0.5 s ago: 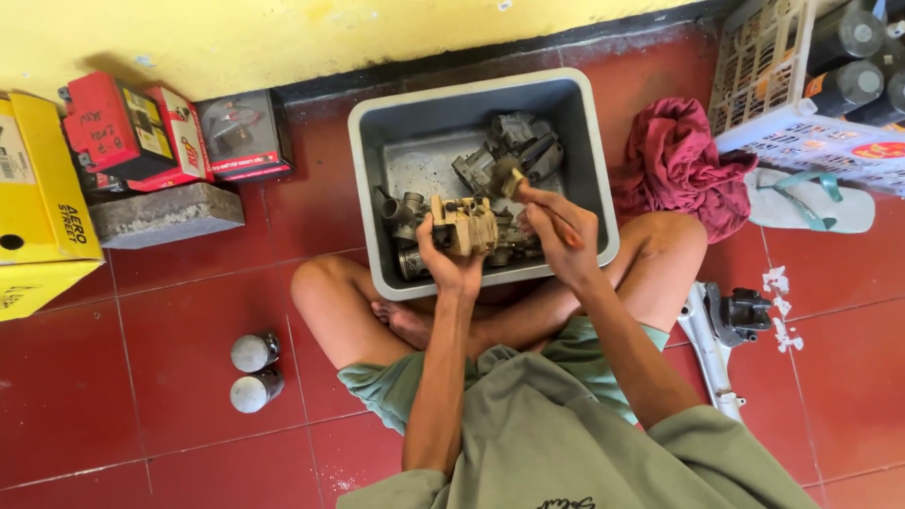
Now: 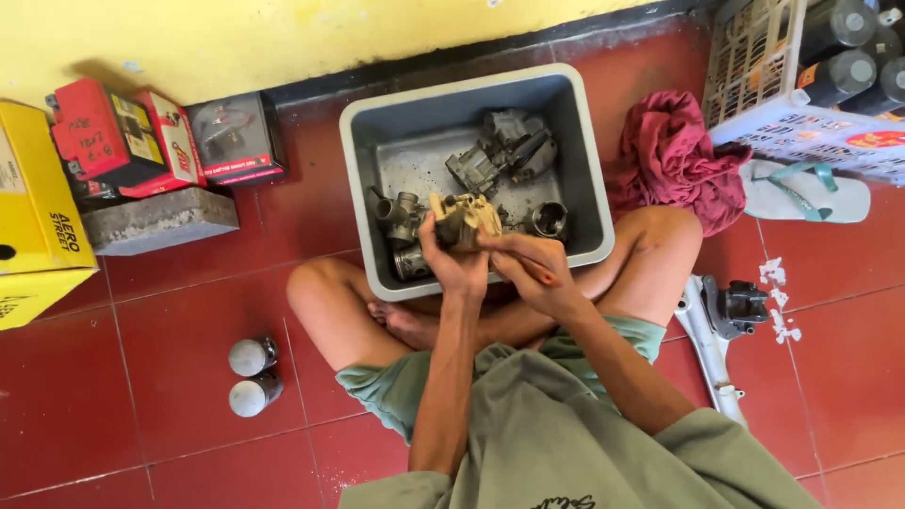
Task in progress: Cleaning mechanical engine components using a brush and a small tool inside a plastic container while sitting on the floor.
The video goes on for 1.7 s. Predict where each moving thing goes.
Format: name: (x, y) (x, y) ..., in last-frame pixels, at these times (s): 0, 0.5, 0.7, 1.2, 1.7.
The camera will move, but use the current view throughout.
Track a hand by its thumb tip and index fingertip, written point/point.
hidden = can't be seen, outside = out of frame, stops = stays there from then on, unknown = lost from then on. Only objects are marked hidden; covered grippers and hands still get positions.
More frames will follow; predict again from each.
brush with orange handle: (498, 246) (525, 230) (508, 259) (509, 219) (527, 232)
left hand: (428, 211)/(445, 213) (409, 209)/(431, 202) stops
right hand: (498, 255)/(487, 251) (515, 238)/(503, 234) (500, 250)/(492, 248) (499, 222)/(487, 215) (530, 231)/(516, 230)

